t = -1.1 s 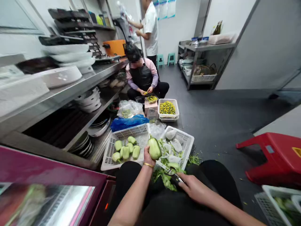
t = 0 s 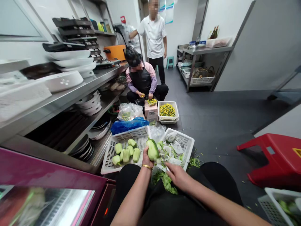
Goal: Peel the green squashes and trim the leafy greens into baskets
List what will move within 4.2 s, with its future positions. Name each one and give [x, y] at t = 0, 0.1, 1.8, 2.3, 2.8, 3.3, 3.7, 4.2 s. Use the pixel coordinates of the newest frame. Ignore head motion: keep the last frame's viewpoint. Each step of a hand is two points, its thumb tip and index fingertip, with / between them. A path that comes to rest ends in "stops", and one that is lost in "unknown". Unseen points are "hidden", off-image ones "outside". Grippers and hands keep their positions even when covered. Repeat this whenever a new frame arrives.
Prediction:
metal vegetable peeler: [164, 164] [169, 174] [169, 163] [174, 163] [170, 178] [171, 176] [173, 171] [166, 141]
right hand: [168, 170]/[163, 164] [174, 180]/[168, 175] [173, 170]/[168, 163] [178, 170]/[173, 165] [177, 182]/[170, 181] [178, 178]/[172, 179] [174, 168]/[170, 167] [171, 154]/[166, 146]

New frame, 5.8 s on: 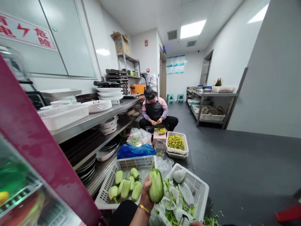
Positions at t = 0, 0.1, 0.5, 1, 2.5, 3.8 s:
pale green partly peeled squash: [156, 185] [157, 187] [158, 188] [162, 187] hidden [158, 182]
metal vegetable peeler: hidden [189, 214] [170, 196] [175, 180] [174, 189] [178, 221]
left hand: [150, 181]/[154, 173] [152, 182]/[155, 174] [153, 184]/[157, 175] [157, 182]/[161, 177] unknown

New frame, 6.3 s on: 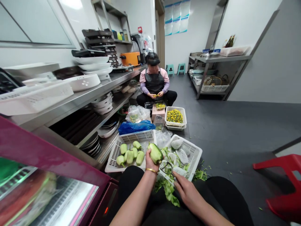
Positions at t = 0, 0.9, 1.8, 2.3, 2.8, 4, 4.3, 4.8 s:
pale green partly peeled squash: [156, 154] [155, 156] [154, 157] [156, 160] [160, 160] [152, 153] [150, 150] [151, 147]
metal vegetable peeler: [169, 170] [170, 161] [164, 160] [164, 149] [171, 154] [169, 159] [166, 169] [169, 153]
left hand: [151, 147]/[154, 147] [150, 151]/[157, 147] [150, 153]/[157, 147] [152, 155]/[159, 148] [157, 155]/[160, 149] [150, 147]/[155, 145] [148, 144]/[154, 142] [151, 142]/[157, 139]
right hand: [173, 180]/[169, 170] [177, 171]/[172, 164] [170, 174]/[164, 166] [168, 158]/[164, 152] [176, 163]/[172, 156] [175, 171]/[170, 162] [169, 177]/[164, 168] [171, 164]/[166, 158]

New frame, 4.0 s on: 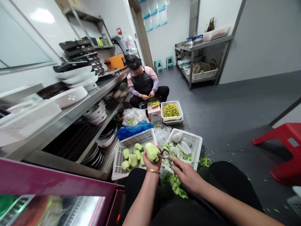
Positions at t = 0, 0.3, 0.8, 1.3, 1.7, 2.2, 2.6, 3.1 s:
pale green partly peeled squash: [153, 153] [150, 150] [150, 148] [152, 148] [153, 145] [138, 155] [143, 163] [143, 163]
metal vegetable peeler: [166, 156] [164, 166] [164, 150] [167, 154] [183, 159] [180, 156] [186, 155] [189, 154]
left hand: [147, 148]/[151, 145] [144, 146]/[150, 142] [147, 143]/[152, 139] [149, 143]/[154, 140] [148, 140]/[153, 139] [137, 146]/[139, 147] [169, 164]/[166, 159] [174, 183]/[175, 186]
right hand: [172, 167]/[167, 159] [167, 174]/[163, 166] [167, 161]/[163, 155] [169, 164]/[166, 160] [186, 170]/[183, 166] [186, 163]/[184, 160] [190, 159]/[189, 159] [193, 157]/[191, 155]

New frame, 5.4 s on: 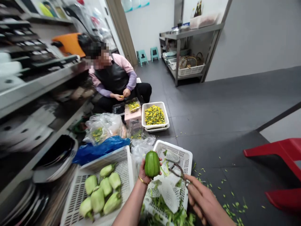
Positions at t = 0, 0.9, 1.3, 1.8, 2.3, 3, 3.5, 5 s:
metal vegetable peeler: [177, 171] outside outside [118, 220] outside [113, 224] outside outside
dark green squash: [152, 164] outside [114, 216] outside [114, 219] outside [114, 225] [108, 216]
left hand: [143, 159]/[156, 156] outside/[115, 219] [95, 209]/[118, 194] [98, 224]/[114, 204] [101, 207]/[112, 201] [100, 222]/[112, 206] [98, 210]/[114, 208] [92, 207]/[103, 201]
right hand: [186, 184]/[180, 177] outside outside outside outside outside outside outside

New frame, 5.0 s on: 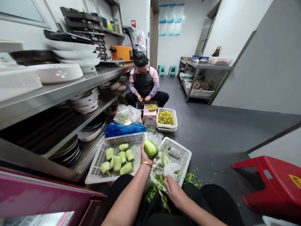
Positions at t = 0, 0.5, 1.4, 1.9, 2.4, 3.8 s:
metal vegetable peeler: [161, 174] [162, 177] [163, 149] [165, 145] [169, 177] [163, 177]
right hand: [165, 178]/[164, 181] [167, 181]/[166, 181] [167, 160]/[168, 165] [168, 152]/[170, 158] [174, 186]/[175, 192] [168, 182]/[169, 187]

